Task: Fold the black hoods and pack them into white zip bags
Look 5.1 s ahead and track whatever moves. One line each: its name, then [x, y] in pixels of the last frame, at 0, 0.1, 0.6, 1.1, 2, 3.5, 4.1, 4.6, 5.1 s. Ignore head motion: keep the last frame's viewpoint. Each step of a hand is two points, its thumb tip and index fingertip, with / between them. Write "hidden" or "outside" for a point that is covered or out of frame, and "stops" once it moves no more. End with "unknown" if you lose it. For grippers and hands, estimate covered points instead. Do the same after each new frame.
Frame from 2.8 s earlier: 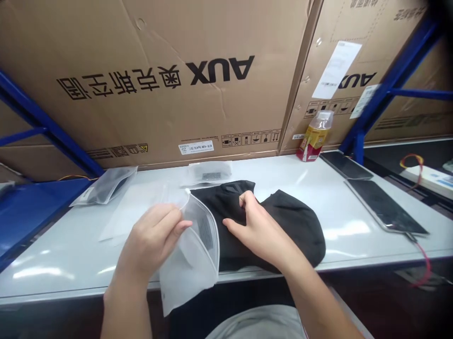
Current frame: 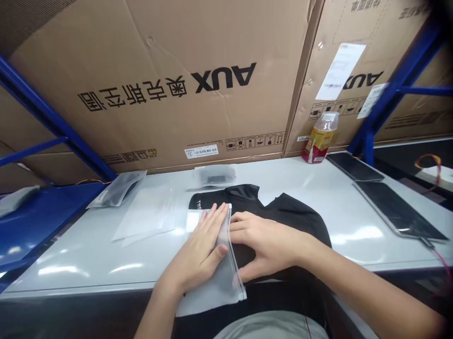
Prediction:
frosted white zip bag: [211, 262] [211, 262] [214, 229] [213, 213] [231, 209] [231, 213] [235, 217] [236, 217] [243, 219]
black fabric hood: [221, 256] [220, 257] [220, 231] hidden hidden hidden hidden hidden hidden
left hand: [232, 251]/[229, 208] [233, 254]/[230, 208] [211, 262]/[226, 226] [217, 259]/[234, 230] [224, 246]/[228, 228] [252, 229]/[253, 221] [245, 218]/[251, 220] [263, 233]/[270, 238] [260, 236]/[265, 236]
right hand: [234, 283]/[218, 254] [231, 278]/[219, 255] [263, 275]/[230, 232] [254, 235]/[232, 215] [271, 229]/[259, 221] [275, 230]/[272, 229] [274, 232]/[267, 232] [278, 233]/[275, 244] [285, 237]/[276, 242]

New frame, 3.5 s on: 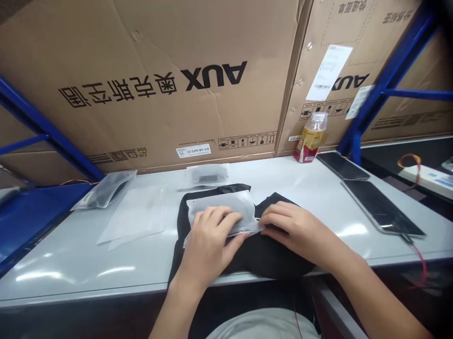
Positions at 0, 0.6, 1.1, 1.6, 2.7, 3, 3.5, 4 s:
frosted white zip bag: [221, 214] [223, 218] [224, 218] [230, 221] [240, 216] [239, 215] [239, 218] [250, 222]
left hand: [241, 230]/[242, 221] [233, 219]/[239, 221] [250, 235]/[256, 239] [247, 237]/[251, 237] [210, 234]/[213, 233] [212, 234]/[215, 235] [241, 242]/[244, 242] [215, 241]/[220, 244]
right hand: [264, 231]/[261, 230] [261, 232]/[255, 233] [266, 234]/[263, 245] [271, 238]/[261, 244] [287, 218]/[287, 223] [288, 213]/[290, 219] [275, 234]/[273, 239] [290, 240]/[296, 253]

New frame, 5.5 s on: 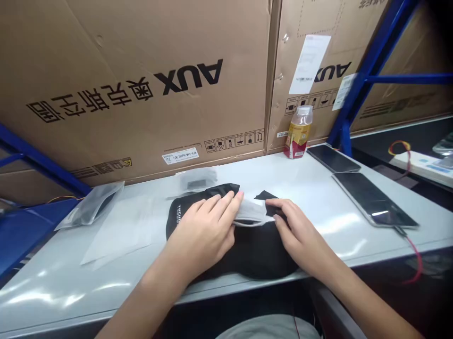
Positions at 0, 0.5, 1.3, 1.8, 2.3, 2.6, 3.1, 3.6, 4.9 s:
frosted white zip bag: [241, 210] [193, 157] [188, 175] stops
black hood with white logo: [237, 240] [237, 240] [237, 241] [236, 244] [234, 248] [233, 248] [231, 249] [225, 253] [228, 258]
left hand: [230, 227]/[246, 202] [188, 172]/[197, 157] [224, 281]/[226, 233] [229, 289]/[229, 237] [209, 262]/[215, 233] [204, 257]/[212, 234] [186, 210]/[192, 202] [174, 239]/[184, 238] [173, 255]/[178, 255]
right hand: [274, 214]/[265, 205] [269, 223]/[260, 212] [265, 207]/[268, 198] [271, 204]/[270, 197] [277, 264]/[262, 254] [276, 248]/[271, 251] [247, 194]/[244, 187] [253, 230]/[242, 226] [277, 233]/[274, 235]

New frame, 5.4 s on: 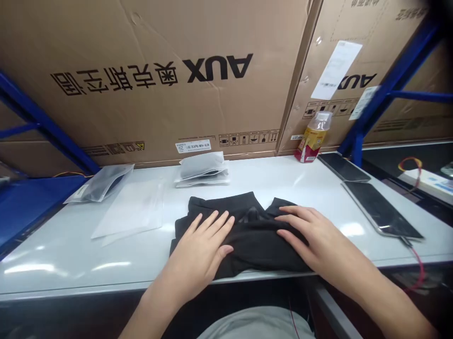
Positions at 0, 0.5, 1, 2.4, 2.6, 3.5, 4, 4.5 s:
black hood with white logo: [244, 243] [243, 239] [252, 232] [212, 226] [206, 237] [212, 231] stops
frosted white zip bag: [129, 209] [129, 209] [129, 209] [129, 209] [129, 209] [129, 209] [137, 213] [190, 247]
left hand: [229, 244]/[238, 221] [264, 249]/[265, 222] [282, 238]/[272, 212] [184, 212]/[193, 201] [200, 215]/[208, 197] [185, 211]/[188, 197] [149, 214]/[145, 224] [207, 257]/[202, 276]
right hand: [280, 231]/[272, 220] [294, 217]/[291, 213] [298, 205]/[314, 214] [221, 231]/[218, 215] [207, 245]/[192, 239] [238, 215]/[227, 200] [255, 214]/[246, 212] [209, 234]/[213, 252]

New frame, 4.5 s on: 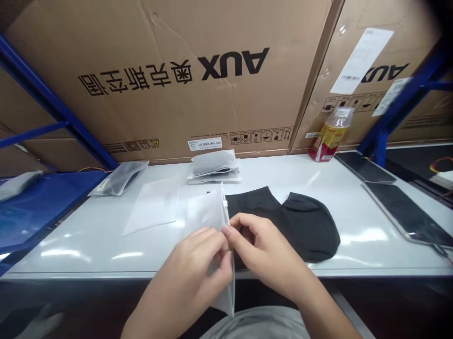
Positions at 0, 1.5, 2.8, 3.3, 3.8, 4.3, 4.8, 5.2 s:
black hood with white logo: [232, 222] [223, 229] [261, 236] [261, 232] [249, 229] [237, 234] [229, 235] [228, 235]
frosted white zip bag: [211, 240] [163, 254] [231, 253] [228, 239] [225, 236] [224, 231] stops
left hand: [224, 252]/[220, 269] [176, 220]/[161, 243] [238, 222]/[245, 208] [240, 223]/[244, 206] [236, 210]/[243, 201] [243, 246]/[238, 208] [247, 302]/[234, 207] [238, 277]/[235, 206]
right hand: [226, 229]/[230, 248] [215, 220]/[234, 215] [255, 237]/[243, 223] [274, 260]/[246, 228] [262, 241]/[245, 229] [248, 252]/[232, 241] [259, 250]/[227, 238] [256, 242]/[235, 232]

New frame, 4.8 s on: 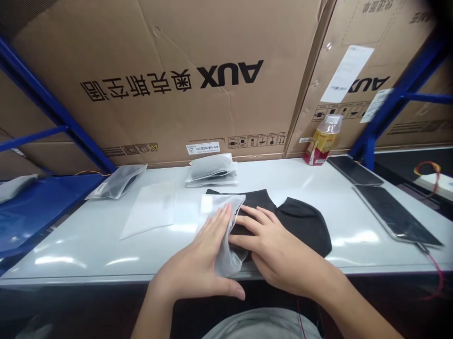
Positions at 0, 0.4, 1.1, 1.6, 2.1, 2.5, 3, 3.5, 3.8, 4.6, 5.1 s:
black hood with white logo: [226, 235] [226, 235] [224, 234] [221, 210] [219, 208] [223, 206] [228, 210] [231, 212] [232, 211] [229, 225] [228, 237]
frosted white zip bag: [219, 233] [220, 232] [219, 232] [218, 209] [216, 206] [221, 204] [226, 209] [230, 210] [231, 211] [228, 225] [226, 241]
black fabric hood: [273, 224] [273, 224] [273, 224] [273, 224] [266, 236] [263, 244] [263, 247] [265, 247] [265, 247] [267, 221] [269, 219]
left hand: [244, 301]/[231, 209] [235, 277]/[232, 208] [251, 287]/[237, 211] [216, 239]/[233, 213] [228, 237]/[232, 217] [222, 240]/[233, 215] [234, 246]/[242, 216] [234, 227]/[239, 221] [235, 230]/[238, 230] [258, 244]/[257, 221] [245, 223]/[246, 207]
right hand: [256, 250]/[225, 239] [252, 242]/[233, 233] [254, 247]/[240, 223] [264, 260]/[238, 221] [243, 235]/[229, 213] [252, 218]/[236, 218] [262, 234]/[254, 230] [264, 215]/[257, 221] [266, 219]/[262, 218] [276, 214]/[266, 198] [259, 206]/[260, 219]

